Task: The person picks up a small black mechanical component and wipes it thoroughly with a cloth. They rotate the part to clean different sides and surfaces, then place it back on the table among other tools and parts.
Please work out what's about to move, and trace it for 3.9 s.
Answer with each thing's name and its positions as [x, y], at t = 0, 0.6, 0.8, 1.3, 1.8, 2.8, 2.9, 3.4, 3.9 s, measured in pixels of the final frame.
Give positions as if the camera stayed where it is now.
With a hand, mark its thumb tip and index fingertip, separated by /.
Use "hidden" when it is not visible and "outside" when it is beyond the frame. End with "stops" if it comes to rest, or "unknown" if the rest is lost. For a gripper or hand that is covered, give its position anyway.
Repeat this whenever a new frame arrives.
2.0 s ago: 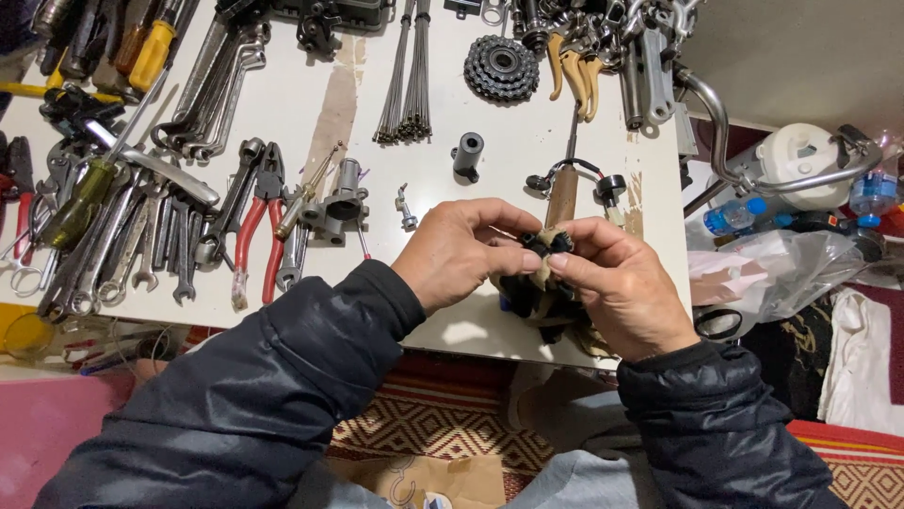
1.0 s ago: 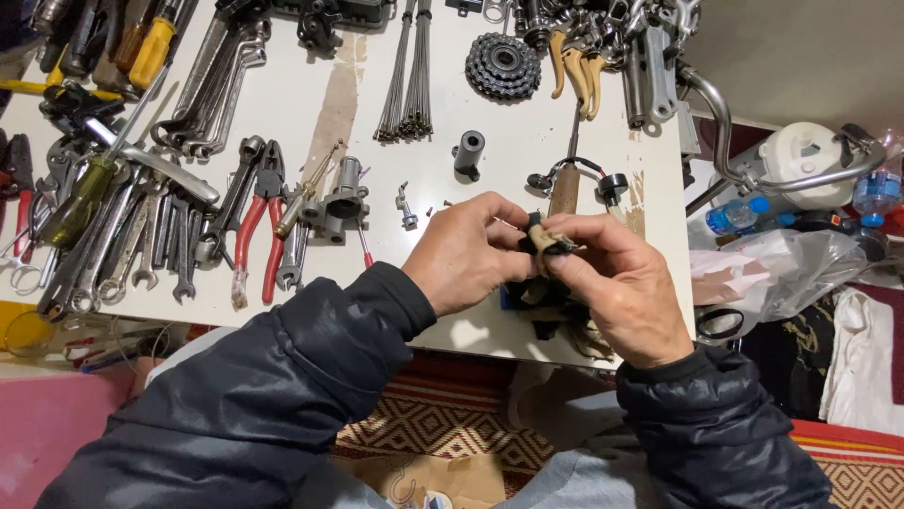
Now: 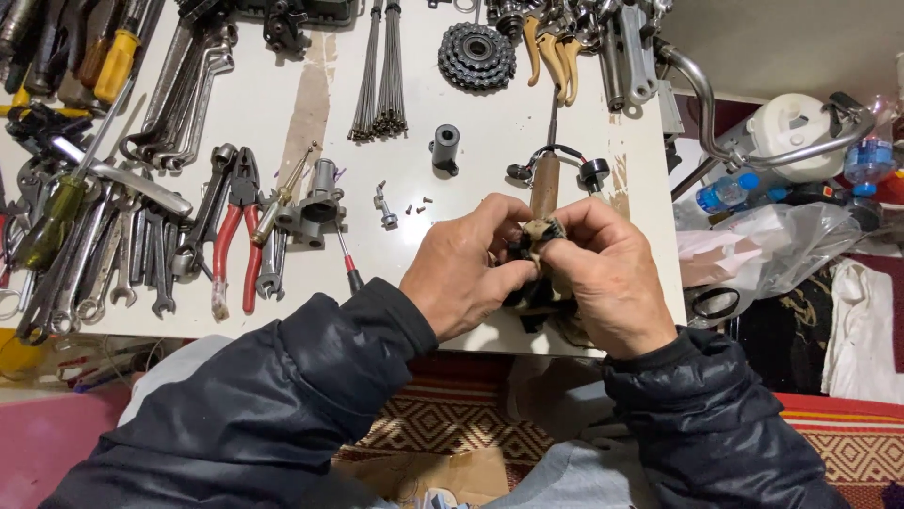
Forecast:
small black mechanical component: [518, 246] [529, 253] [532, 235] [539, 246] [537, 249] [527, 246] stops
left hand: [531, 267]/[526, 216] [534, 268]/[538, 236] [536, 256]/[529, 230] [546, 257]/[536, 247] [545, 270]/[538, 244] [536, 264]/[528, 243] [534, 254]/[527, 242] [511, 233]/[519, 226] [516, 231]/[518, 228]
right hand: [534, 247]/[540, 230] [555, 245]/[559, 224] [564, 232]/[576, 209] [556, 245]/[565, 223] [554, 245]/[564, 221] [552, 240]/[559, 216] [544, 242]/[551, 212] stops

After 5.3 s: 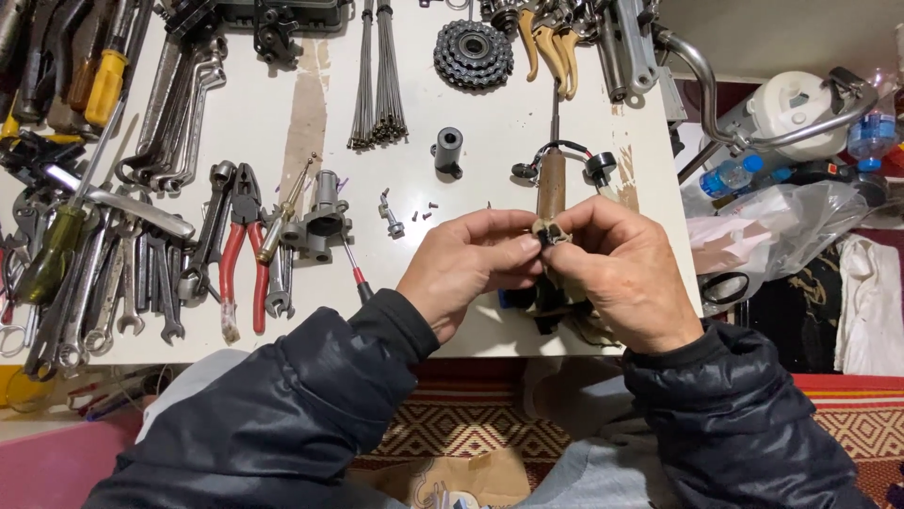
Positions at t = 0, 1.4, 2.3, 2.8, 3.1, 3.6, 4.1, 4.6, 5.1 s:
left hand: [534, 240]/[532, 222] [538, 239]/[536, 215] [551, 232]/[547, 217] [547, 253]/[544, 222] [540, 249]/[540, 216] [534, 258]/[539, 216] [547, 245]/[538, 219] [547, 248]/[537, 217] [542, 261]/[542, 223]
right hand: [543, 252]/[541, 231] [561, 236]/[565, 224] [565, 228]/[574, 212] [554, 238]/[565, 223] [558, 231]/[573, 222] [564, 236]/[575, 224] [553, 238]/[563, 225] [554, 238]/[568, 223] [549, 247]/[562, 231]

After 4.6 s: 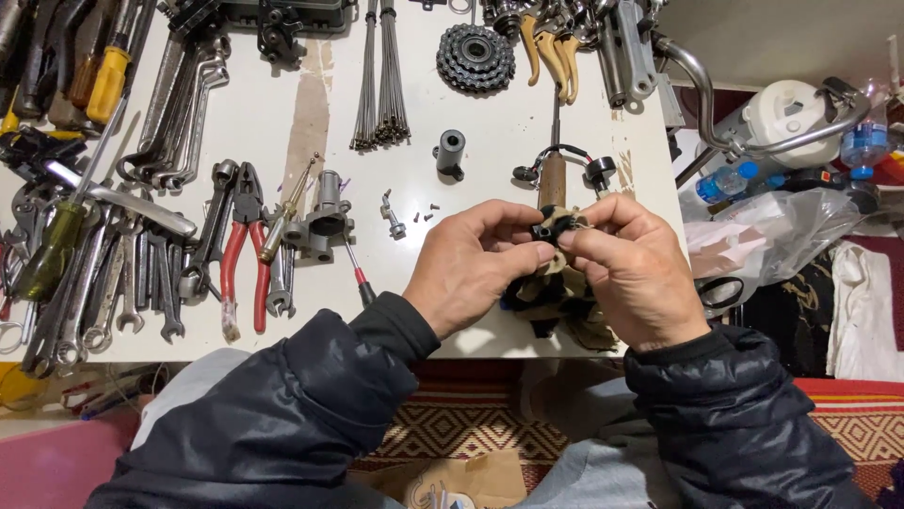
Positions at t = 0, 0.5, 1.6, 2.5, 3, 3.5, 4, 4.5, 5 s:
small black mechanical component: [542, 233] [540, 242] [542, 241] [535, 232] [541, 242] [534, 244] stops
left hand: [548, 250]/[538, 219] [542, 263]/[543, 225] [541, 259]/[547, 218] [538, 253]/[540, 217] [543, 266]/[542, 218] [544, 263]/[538, 221] [543, 268]/[539, 222] stops
right hand: [554, 240]/[568, 225] [549, 249]/[563, 233] [559, 247]/[570, 236] [545, 236]/[557, 221] [559, 226]/[574, 218] [542, 224]/[558, 215] [542, 244]/[548, 229] [534, 253]/[539, 235] [538, 240]/[548, 224]

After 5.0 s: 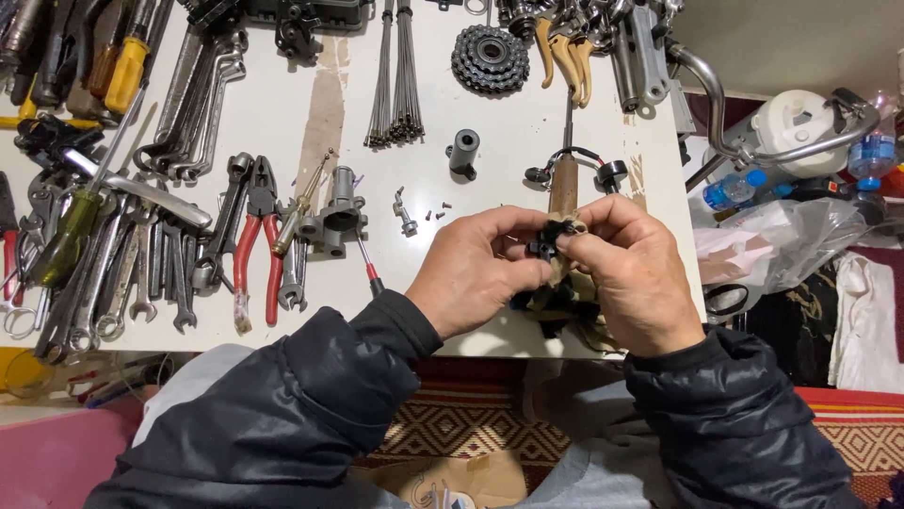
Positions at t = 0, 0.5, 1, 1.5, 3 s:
small black mechanical component: [542, 246] [540, 246] [533, 244] [523, 248] [393, 182]
camouflage cloth: [566, 288] [567, 289] [562, 291] [555, 291] [593, 282]
left hand: [548, 273]/[546, 226] [547, 272]/[547, 229] [541, 265]/[541, 223] [532, 273]/[530, 229] [411, 201]/[399, 169]
right hand: [550, 241]/[560, 226] [552, 240]/[562, 221] [558, 257]/[547, 238] [547, 248]/[534, 247] [632, 214]/[629, 201]

